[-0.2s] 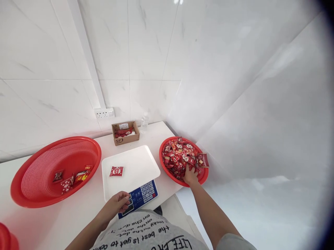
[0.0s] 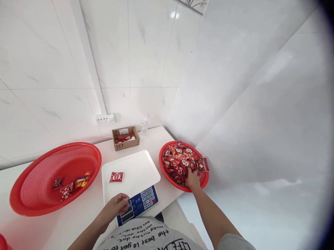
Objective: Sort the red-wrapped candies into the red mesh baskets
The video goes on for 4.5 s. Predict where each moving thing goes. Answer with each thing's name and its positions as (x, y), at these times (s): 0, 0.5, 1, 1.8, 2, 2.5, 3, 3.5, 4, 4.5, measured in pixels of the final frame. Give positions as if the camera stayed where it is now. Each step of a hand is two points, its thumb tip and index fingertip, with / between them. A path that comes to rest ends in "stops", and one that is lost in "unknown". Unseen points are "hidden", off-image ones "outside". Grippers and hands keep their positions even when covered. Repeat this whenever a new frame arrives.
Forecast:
red polka-dot candy packet: hidden hidden hidden hidden hidden hidden (174, 165) (135, 195) (124, 186) (126, 184)
long narrow red candy bar: hidden hidden hidden hidden hidden hidden (183, 163) (145, 190) (147, 194) (147, 194)
left hand: (131, 198)/(129, 200) (131, 197)/(130, 200) (132, 198)/(130, 201) (131, 199)/(130, 202) (132, 200)/(131, 202) (132, 201)/(131, 203) (132, 201)/(131, 204) (138, 200)/(139, 205) (122, 191)/(121, 200) (125, 189)/(126, 179)
right hand: (188, 179)/(188, 168) (190, 172)/(190, 168) (192, 168)/(192, 164) (190, 168)/(189, 168) (183, 172)/(185, 173) (178, 170)/(179, 162) (177, 162)/(176, 161) (137, 196)/(137, 197) (139, 196)/(139, 198) (140, 194)/(142, 198)

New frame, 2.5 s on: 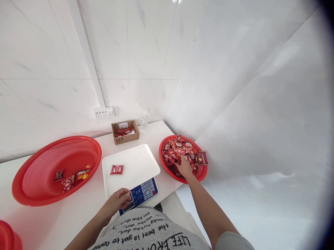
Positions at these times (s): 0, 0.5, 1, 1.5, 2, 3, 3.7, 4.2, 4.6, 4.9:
red polka-dot candy packet: hidden (174, 158) (135, 186) (124, 178) (127, 177) (127, 178) (124, 175) stops
long narrow red candy bar: hidden (182, 156) (146, 182) (147, 186) (148, 186) (132, 172) (134, 175) stops
left hand: (132, 192)/(131, 195) (133, 192)/(132, 195) (138, 191)/(140, 196) (123, 183)/(121, 192) (125, 181)/(126, 172) (126, 188)/(128, 177) (138, 181)/(138, 174) (138, 182)/(135, 175) (138, 182)/(135, 174) (132, 184)/(132, 175)
right hand: (177, 163)/(179, 156) (177, 155)/(175, 155) (137, 187)/(137, 188) (139, 188)/(140, 190) (140, 185)/(142, 189) (134, 182)/(128, 178) (186, 163)/(185, 157) (180, 159)/(178, 153) (185, 159)/(186, 155) (181, 158)/(180, 155)

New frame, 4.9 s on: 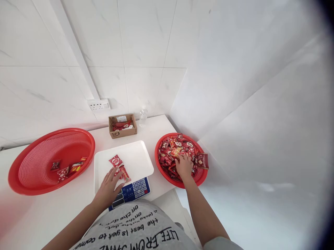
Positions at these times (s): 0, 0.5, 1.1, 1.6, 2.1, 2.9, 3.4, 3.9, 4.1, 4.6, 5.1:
red candy packet with white round logo: hidden (176, 152) (129, 161) stops
left hand: (122, 182)/(123, 173) (113, 186)/(115, 177) (110, 191)/(114, 180) (108, 188)/(116, 179) (113, 183)/(117, 172) (114, 173)/(117, 163) (106, 190)/(110, 186) (111, 190)/(115, 187) (111, 191)/(115, 188) (115, 189)/(119, 186) (116, 189)/(120, 186)
right hand: (178, 159)/(178, 156) (180, 154)/(180, 154) (136, 162)/(135, 157) (123, 177)/(120, 170) (125, 175)/(123, 167) (135, 167)/(134, 159) (170, 167)/(171, 161) (176, 166)/(174, 161) (182, 165)/(182, 162) (181, 172)/(183, 163) (188, 159)/(187, 160)

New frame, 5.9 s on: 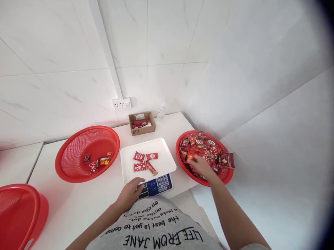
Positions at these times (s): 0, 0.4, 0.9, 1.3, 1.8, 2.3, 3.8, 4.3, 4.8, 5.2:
small red and yellow candy: (190, 158) (145, 160) (145, 162) stops
red mesh basket: (88, 154) (88, 154) (88, 154) (88, 154) (88, 154) (88, 154) hidden outside stops
red mesh basket: (14, 219) (14, 219) (14, 219) (14, 219) (14, 219) (14, 219) (14, 219) (78, 165) (84, 167) (89, 159)
left hand: (143, 185)/(146, 182) (137, 187)/(141, 184) (146, 173)/(147, 162) (147, 178)/(147, 164) (147, 176)/(147, 163) (145, 168)/(144, 156) unknown
right hand: (188, 161)/(189, 163) (151, 162)/(149, 160) (154, 170)/(150, 167) (155, 172)/(151, 168) (154, 164)/(150, 156) (151, 169)/(151, 159) (165, 167)/(164, 161) (157, 170)/(154, 164) (158, 170)/(155, 166) (154, 171)/(151, 165)

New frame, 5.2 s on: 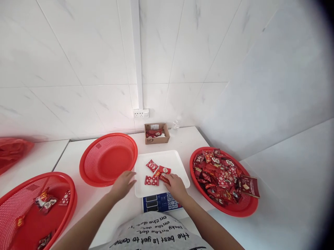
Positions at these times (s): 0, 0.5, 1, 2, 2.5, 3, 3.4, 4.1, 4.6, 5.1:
red candy packet with white print: (152, 166) (152, 166) (152, 166) (152, 166) (152, 166) (153, 165) hidden hidden (114, 157) (114, 159)
red polka-dot candy packet: (151, 181) (151, 182) (103, 157) stops
long narrow red candy bar: (164, 179) (168, 178) (160, 178) (117, 165) stops
red candy packet with white round logo: (165, 170) (165, 170) (165, 170) (166, 172) (143, 173) (110, 151) stops
small red and yellow candy: (158, 174) (158, 174) (158, 173) (158, 173) (147, 178) (116, 155) stops
left hand: (135, 180)/(137, 174) (153, 183)/(151, 182) (149, 174)/(152, 175) (155, 178)/(160, 174) (147, 171)/(146, 172) (148, 171)/(151, 164) (149, 167)/(153, 164) (141, 177)/(144, 171) (132, 166)/(127, 157) (164, 185)/(161, 174)
right hand: (166, 182)/(163, 175) (170, 181)/(167, 177) (159, 183)/(155, 175) (169, 174)/(166, 170) (158, 183)/(156, 178) (169, 184)/(167, 180) (174, 189)/(171, 185) (192, 185)/(189, 181) (220, 190)/(220, 185) (221, 189)/(225, 181)

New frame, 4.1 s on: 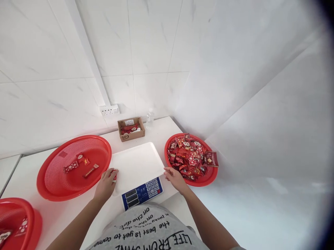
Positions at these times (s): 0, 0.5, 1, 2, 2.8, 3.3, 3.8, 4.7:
square red and orange snack packet: hidden hidden hidden (193, 164) (130, 171) (131, 171) (130, 165) (132, 159)
red polka-dot candy packet: hidden hidden hidden hidden (191, 160) (190, 156) (144, 168) (145, 159)
left hand: (116, 178)/(119, 171) (104, 169)/(98, 161) (139, 179)/(136, 169) (153, 184)/(152, 177) (128, 173)/(120, 171) (133, 181)/(135, 175) (131, 171)/(134, 165) (126, 177)/(126, 169)
right hand: (166, 172)/(163, 169) (191, 170)/(191, 165) (192, 169)/(195, 161) (197, 164)/(196, 156) (186, 162)/(188, 157) (185, 159)/(187, 157) (148, 172)/(142, 168) (177, 165)/(178, 158)

